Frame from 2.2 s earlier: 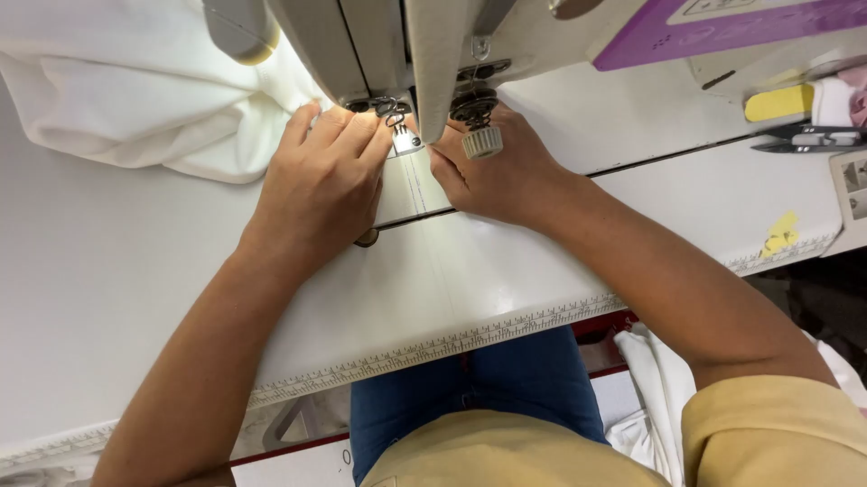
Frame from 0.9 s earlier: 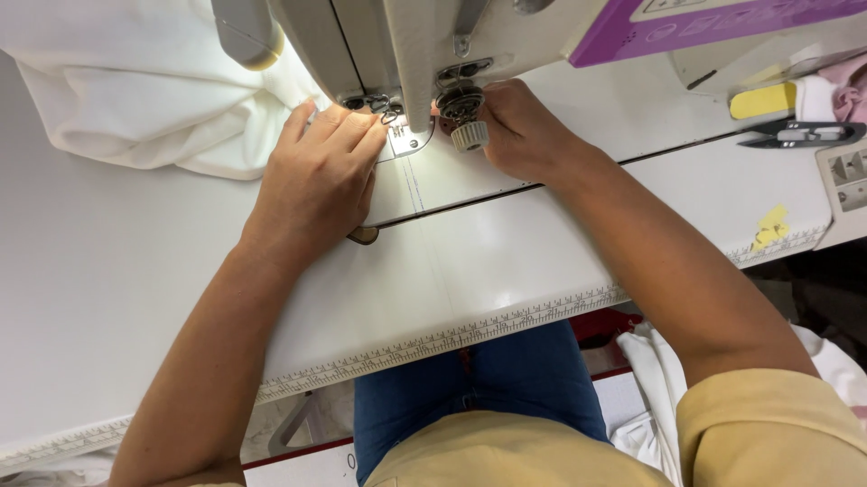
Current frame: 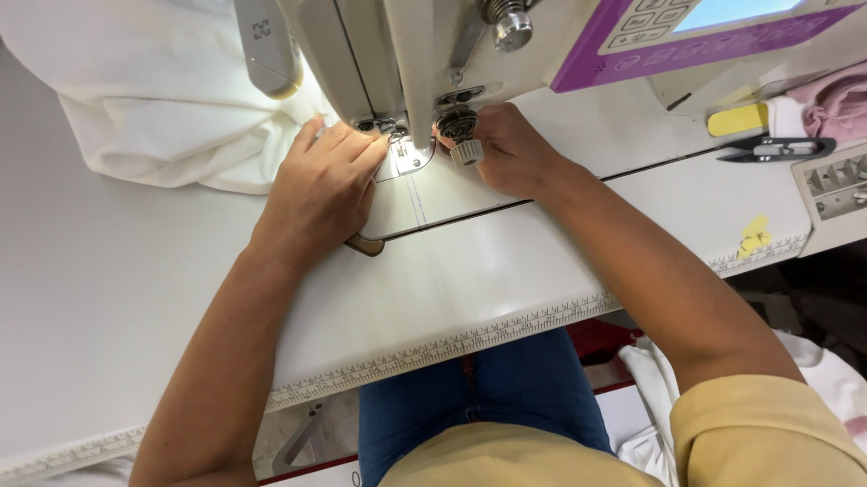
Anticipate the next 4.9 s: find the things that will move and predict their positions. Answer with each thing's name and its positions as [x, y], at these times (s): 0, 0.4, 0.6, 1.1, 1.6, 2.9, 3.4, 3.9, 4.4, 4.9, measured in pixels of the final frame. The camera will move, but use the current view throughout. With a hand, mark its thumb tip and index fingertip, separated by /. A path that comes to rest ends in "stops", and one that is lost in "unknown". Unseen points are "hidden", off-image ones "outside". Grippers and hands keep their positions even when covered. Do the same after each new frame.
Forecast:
white T-shirt with pink trim: [176, 92] [147, 111] [164, 122] [142, 244] outside [328, 432] [163, 346] [103, 271] [33, 337] [90, 309]
left hand: [367, 163]/[383, 150] [330, 163]/[361, 149] [302, 170]/[326, 162] [214, 332]/[240, 284] [306, 366]/[341, 331] [150, 258]/[187, 247] unknown
right hand: [440, 123]/[458, 163] [438, 203]/[418, 185] [387, 268]/[364, 264] [356, 268]/[349, 297] [419, 271]/[409, 305] outside [136, 181]/[173, 213] [341, 366]/[329, 363] [392, 312]/[381, 304] [388, 323]/[377, 312]

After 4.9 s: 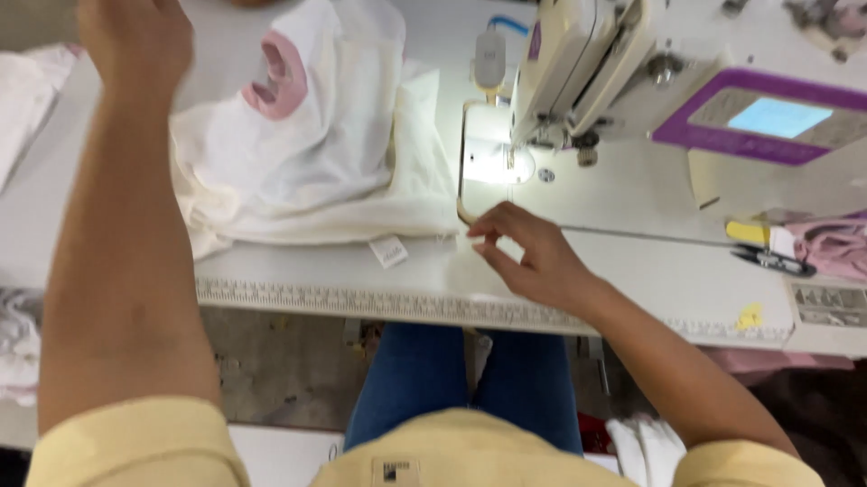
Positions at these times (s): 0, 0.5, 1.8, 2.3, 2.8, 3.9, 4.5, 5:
white T-shirt with pink trim: [305, 149] hidden [327, 170] [333, 148] [331, 188] [289, 164] [310, 171] [307, 167]
right hand: [477, 246]/[469, 239] [298, 283]/[278, 230] [477, 227]/[471, 227] [474, 234]/[469, 230] [441, 204]/[438, 190] [428, 113]/[418, 86] [450, 242]/[439, 226] [387, 232]/[386, 228]

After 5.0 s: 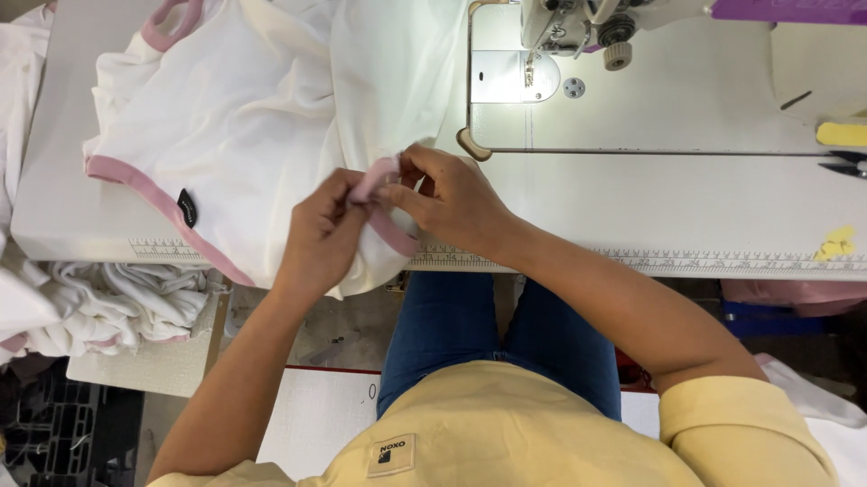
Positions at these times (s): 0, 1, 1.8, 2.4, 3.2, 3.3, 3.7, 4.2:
white T-shirt with pink trim: [271, 129] [410, 158] [350, 168] [347, 149] [331, 157] [331, 144] [294, 167] [299, 142]
left hand: [363, 204]/[382, 189] [379, 255]/[382, 235] [77, 184]/[41, 151] [238, 139]/[202, 104] [216, 230]/[213, 254] [211, 227]/[183, 234] [500, 119]/[483, 88] [481, 89]/[472, 77]
right hand: [393, 187]/[393, 181] [544, 207]/[522, 186] [754, 73]/[730, 87] [602, 170]/[613, 142] [504, 130]/[530, 93] [504, 134]/[527, 92] [501, 211]/[502, 159] [492, 98]/[494, 107]

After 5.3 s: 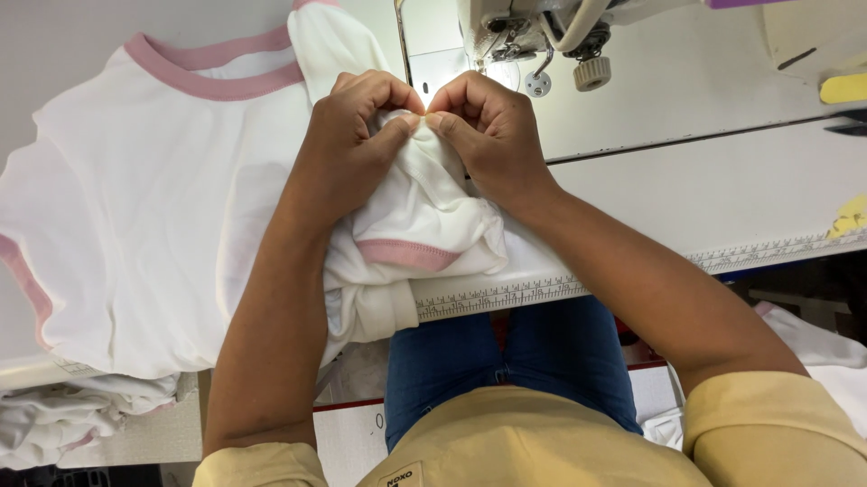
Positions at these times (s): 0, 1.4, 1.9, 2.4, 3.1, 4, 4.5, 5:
white T-shirt with pink trim: [217, 210] [814, 275] outside hidden hidden hidden hidden hidden
white T-shirt with pink trim: hidden hidden hidden hidden hidden hidden [253, 170] [206, 211]
left hand: [406, 122]/[423, 122] [637, 154]/[715, 122] [752, 385]/[756, 379] [147, 261]/[76, 251] [77, 322]/[30, 320] unknown

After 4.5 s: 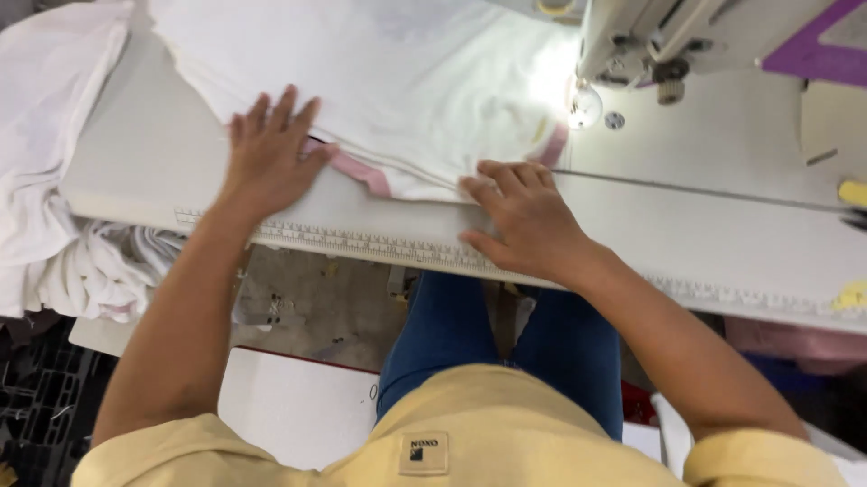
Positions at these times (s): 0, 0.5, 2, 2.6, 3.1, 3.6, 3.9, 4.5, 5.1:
white T-shirt with pink trim: [379, 88] [339, 101] [367, 88] [366, 59] [388, 40] [386, 46] [383, 55] [397, 46] [400, 42]
left hand: [326, 138]/[310, 93] [210, 122]/[216, 118] [442, 96]/[439, 67] [542, 116]/[544, 118] [543, 141]/[548, 129] [522, 154]/[534, 145] [535, 139]/[539, 136] [550, 142]/[553, 142] [560, 120]/[550, 134]
right hand: [461, 234]/[463, 182] [433, 177]/[440, 176] [522, 196]/[538, 171] [564, 142]/[575, 113] [571, 107]/[583, 117] [592, 132]/[596, 137] [542, 145]/[549, 130] [587, 153]/[572, 145] [584, 151]/[576, 144]

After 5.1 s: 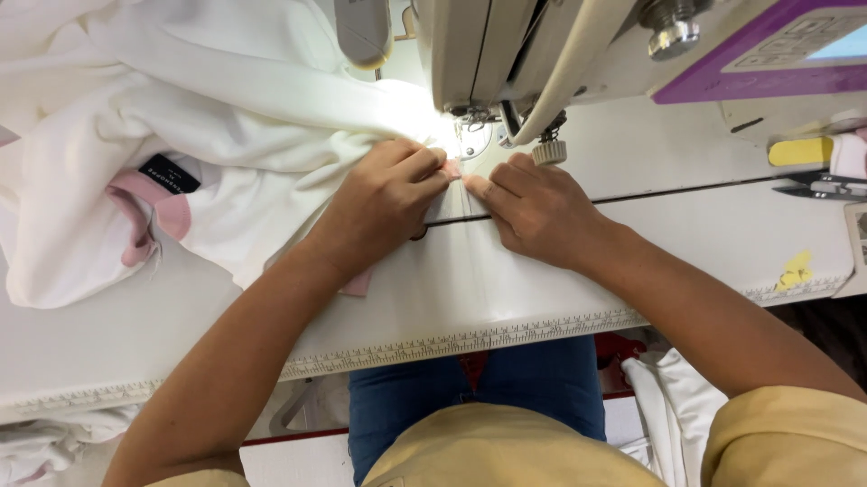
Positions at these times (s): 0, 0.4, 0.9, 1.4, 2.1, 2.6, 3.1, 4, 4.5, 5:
white T-shirt with pink trim: [196, 142] [226, 132] [232, 131] [238, 126] [221, 115] [201, 102] [197, 105] [171, 130] [182, 210] [172, 217]
left hand: [444, 171]/[438, 185] [445, 150]/[449, 156] [445, 146]/[452, 155] [437, 144]/[433, 160] [445, 141]/[451, 152] [435, 132]/[431, 147] [435, 130]/[450, 134] [434, 136]/[444, 144] [405, 238]/[410, 239] [411, 268]/[417, 283]
right hand: [485, 193]/[473, 185] [495, 173]/[467, 155] [507, 165]/[471, 154] [510, 179]/[473, 161] [500, 172]/[479, 163] [510, 138]/[516, 154] [536, 129]/[531, 128] [528, 131]/[541, 148] [433, 228]/[428, 225] [426, 237]/[426, 244]

